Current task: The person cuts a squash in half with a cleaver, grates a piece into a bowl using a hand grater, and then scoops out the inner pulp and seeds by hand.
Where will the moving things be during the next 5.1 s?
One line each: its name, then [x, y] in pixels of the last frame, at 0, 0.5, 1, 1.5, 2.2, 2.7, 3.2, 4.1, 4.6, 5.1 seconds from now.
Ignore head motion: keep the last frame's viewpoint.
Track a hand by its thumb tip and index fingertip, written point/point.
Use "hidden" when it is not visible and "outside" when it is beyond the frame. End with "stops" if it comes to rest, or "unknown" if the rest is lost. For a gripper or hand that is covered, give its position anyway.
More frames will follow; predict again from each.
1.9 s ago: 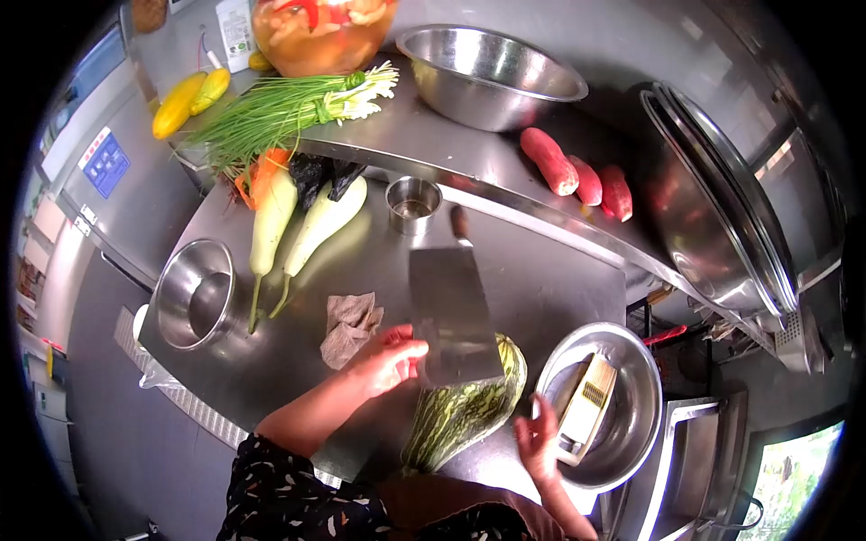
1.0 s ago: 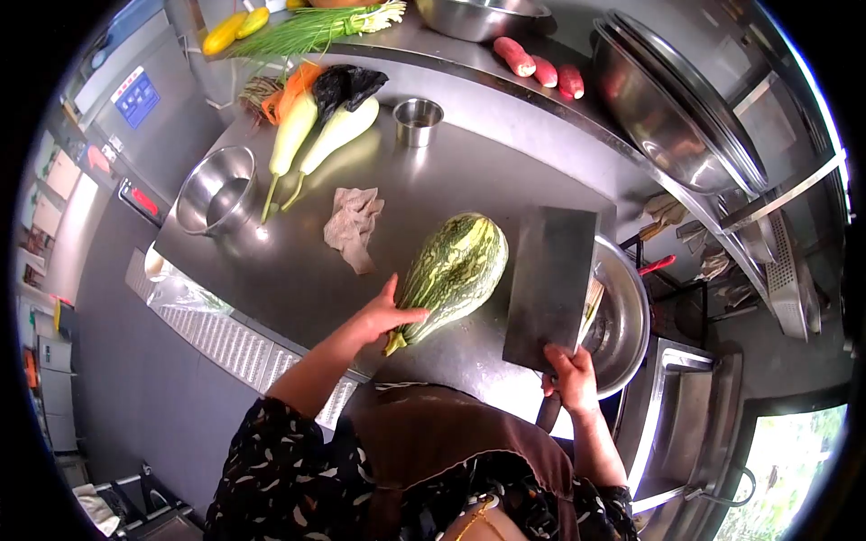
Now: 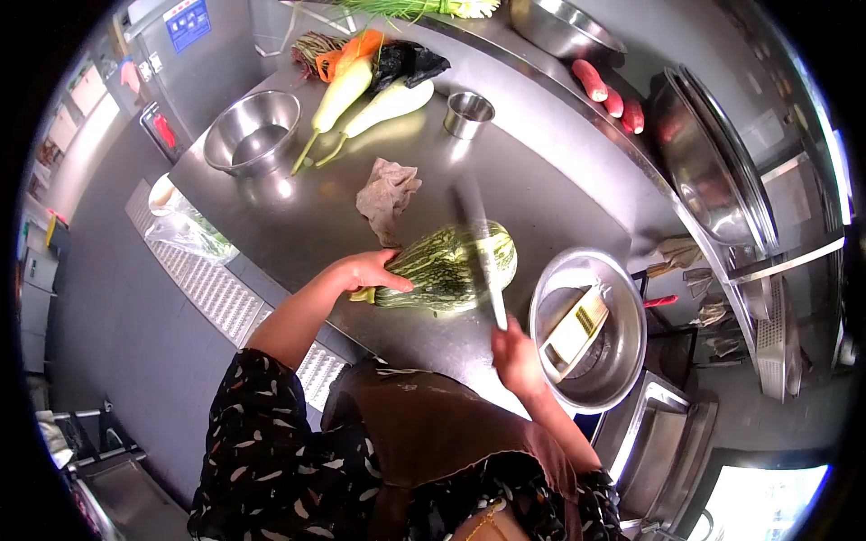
steel cleaver with wooden handle: [482, 257] [461, 277] [454, 263] [451, 278] [476, 244] [423, 198] [370, 184] [390, 191] stops
green striped squash, tapered stem half: [424, 273] [424, 275] [428, 279] [427, 281] [422, 281] [454, 261] stops
green striped squash, rounded half: hidden hidden hidden hidden [566, 224] [566, 224] [566, 224] [566, 197] [573, 209] [685, 319]
left hand: [408, 292]/[406, 263] [411, 313]/[415, 240] [408, 315]/[416, 248] [406, 317]/[403, 252] [400, 320]/[393, 256] [456, 258]/[444, 217] [362, 188]/[358, 186] [541, 227]/[527, 192] [516, 163]/[508, 177] [608, 306]/[601, 287]
right hand: [495, 334]/[497, 330] [477, 361]/[489, 332] [481, 326]/[487, 312] [487, 344]/[488, 332] [491, 326]/[503, 307] [471, 288]/[471, 259] [535, 317]/[549, 293] [531, 366]/[547, 347] [543, 353]/[560, 335] [619, 342]/[629, 290]

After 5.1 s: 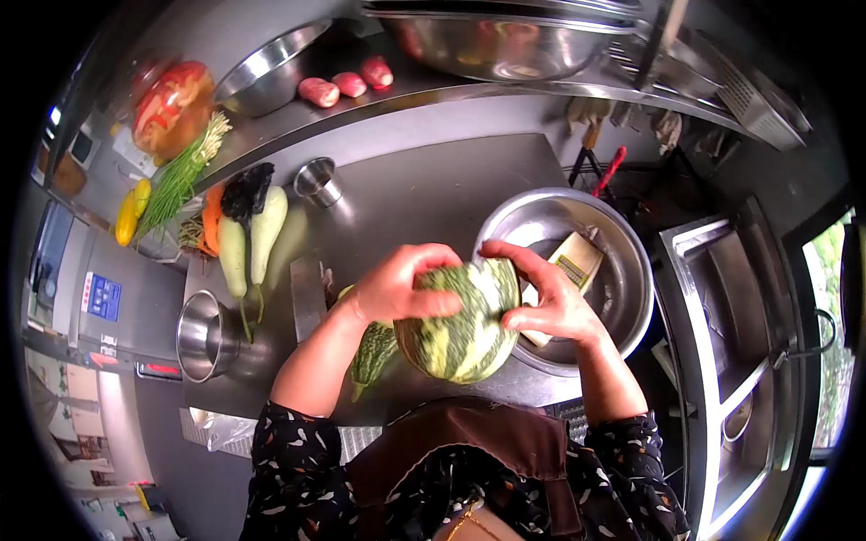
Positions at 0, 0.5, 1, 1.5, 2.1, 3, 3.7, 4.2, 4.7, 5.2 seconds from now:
green striped squash, rounded half: [457, 318] [599, 342] [691, 308] [651, 280] [613, 277] [614, 278] [610, 281] [603, 230] [596, 276] [607, 256]
cream plastic hand grater: [566, 277] [566, 277] [557, 290] [568, 278] [555, 262] [558, 290] [561, 290] [575, 305] [548, 288] [570, 295]
left hand: [454, 305]/[459, 272] [612, 312]/[613, 276] [538, 301]/[529, 286] [563, 311]/[560, 281] [564, 306]/[553, 283] [575, 324]/[564, 291] [575, 323]/[539, 272] [583, 348]/[561, 294] [568, 318]/[538, 269] [584, 336]/[559, 282]
right hand: [501, 327]/[491, 247] [587, 350]/[581, 337] [732, 329]/[707, 308] [672, 303]/[669, 286] [594, 348]/[603, 289] [584, 316]/[608, 266] [591, 318]/[605, 273] [588, 264]/[596, 247] [589, 309]/[588, 282] [590, 293]/[600, 264]

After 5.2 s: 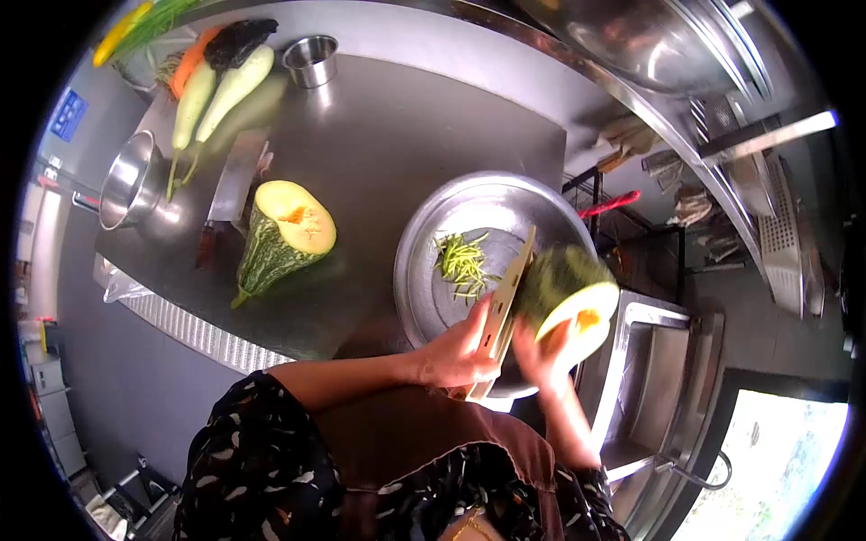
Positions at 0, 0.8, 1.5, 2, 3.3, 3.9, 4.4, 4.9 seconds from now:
green striped squash, rounded half: [567, 300] [575, 273] [551, 311] [562, 283] [547, 322] [571, 271] [556, 300] [535, 342]
cream plastic hand grater: [502, 312] [505, 316] [491, 307] [500, 324] [483, 303] [500, 323] [491, 314] [485, 307]
left hand: [493, 369]/[497, 293] [492, 370]/[493, 295] [486, 362]/[485, 291] [497, 383]/[490, 320] [484, 360]/[475, 288] [488, 382]/[487, 311] [487, 366]/[483, 303] [481, 360]/[475, 291]
right hand: [524, 323]/[552, 298] [531, 292]/[564, 271] [501, 333]/[529, 309] [520, 292]/[544, 291] [540, 363]/[568, 314] [559, 272]/[577, 258] [542, 321]/[556, 298] [520, 354]/[560, 306]

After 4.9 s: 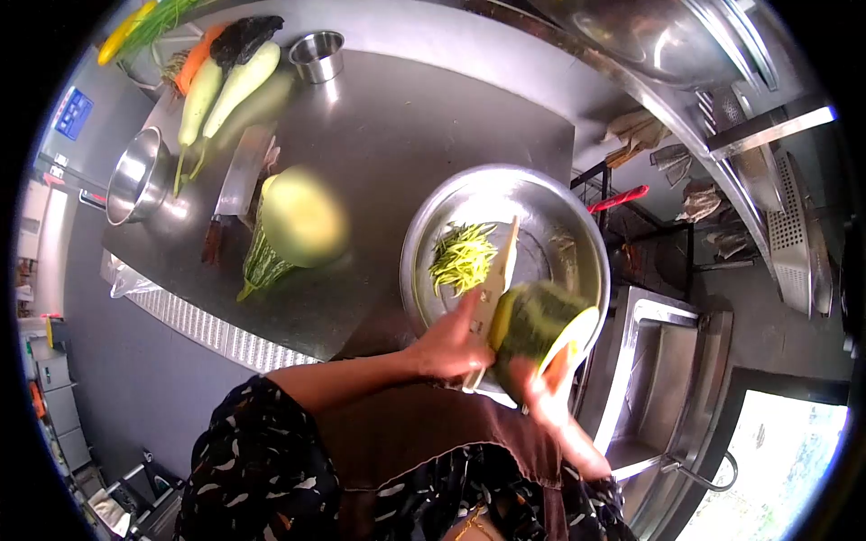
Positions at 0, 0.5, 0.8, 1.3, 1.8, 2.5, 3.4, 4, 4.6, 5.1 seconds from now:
green striped squash, rounded half: [543, 335] [580, 268] [547, 319] [567, 279] [555, 314] [567, 292] [560, 309] [579, 284] [575, 304] [598, 264]
cream plastic hand grater: [492, 300] [509, 322] [494, 308] [496, 310] [495, 304] [500, 316] [496, 319] [512, 306] [522, 309] [527, 307]
left hand: [488, 353]/[483, 284] [495, 383]/[502, 318] [490, 361]/[495, 291] [492, 350]/[496, 293] [495, 341]/[500, 287] [489, 353]/[505, 305] [489, 361]/[505, 302] [497, 378]/[503, 306] [497, 382]/[503, 308] [498, 386]/[510, 305]
right hand: [527, 347]/[568, 299] [559, 271]/[571, 255] [527, 318]/[557, 285] [561, 281]/[591, 269] [522, 352]/[574, 310] [527, 334]/[574, 287] [519, 335]/[563, 299] [542, 303]/[574, 280] [565, 288]/[591, 288] [585, 249]/[601, 249]

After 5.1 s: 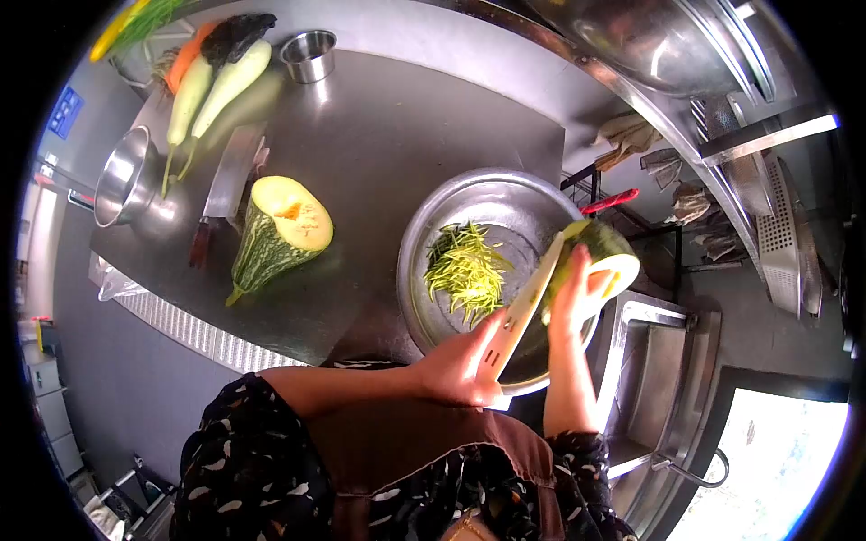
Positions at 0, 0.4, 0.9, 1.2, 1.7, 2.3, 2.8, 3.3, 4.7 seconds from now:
green striped squash, rounded half: [590, 268] [577, 274] [584, 263] [557, 293] [572, 267] [562, 275] [561, 299] [561, 294] [537, 338]
cream plastic hand grater: [521, 312] [509, 312] [505, 330] [481, 309] [495, 309] [489, 311] [485, 301] [490, 317] [482, 306]
left hand: [493, 391]/[503, 310] [490, 381]/[495, 306] [485, 386]/[492, 315] [475, 344]/[475, 288] [489, 340]/[500, 283] [485, 343]/[492, 291] [479, 336]/[481, 280] [483, 364]/[487, 307] [481, 344]/[481, 280]
right hand: [577, 253]/[593, 253] [559, 259]/[587, 259] [573, 257]/[587, 243] [607, 291]/[591, 273] [540, 293]/[595, 266] [531, 308]/[558, 288] [531, 335]/[574, 306] [530, 329]/[571, 305] [508, 370]/[557, 330]

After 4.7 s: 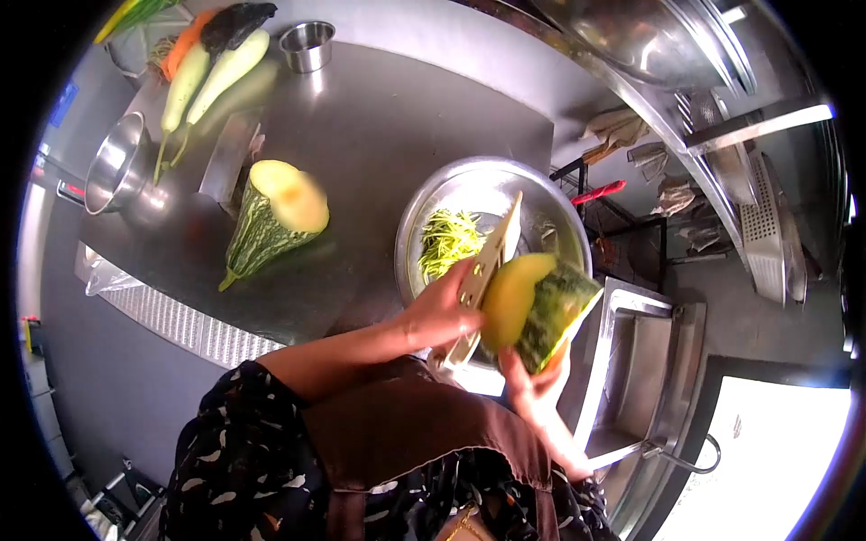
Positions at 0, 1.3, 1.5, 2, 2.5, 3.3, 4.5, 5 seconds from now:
green striped squash, rounded half: [537, 310] [583, 245] [559, 304] [600, 286] [547, 298] [474, 235] [464, 266] [462, 258]
cream plastic hand grater: [482, 281] [505, 320] [494, 299] [481, 287] [408, 274] [420, 278] [420, 281] [420, 292]
left hand: [481, 318]/[479, 258] [502, 347]/[501, 294] [501, 327]/[495, 274] [468, 306]/[466, 260] [402, 279]/[405, 258] [411, 300]/[420, 288] [416, 311]/[426, 306] [415, 319]/[423, 307]
right hand: [509, 341]/[555, 301] [548, 260]/[570, 246] [529, 337]/[582, 293] [643, 313]/[633, 290] [594, 318]/[584, 294] [485, 239]/[501, 229] [451, 299]/[474, 268] [440, 298]/[455, 268]

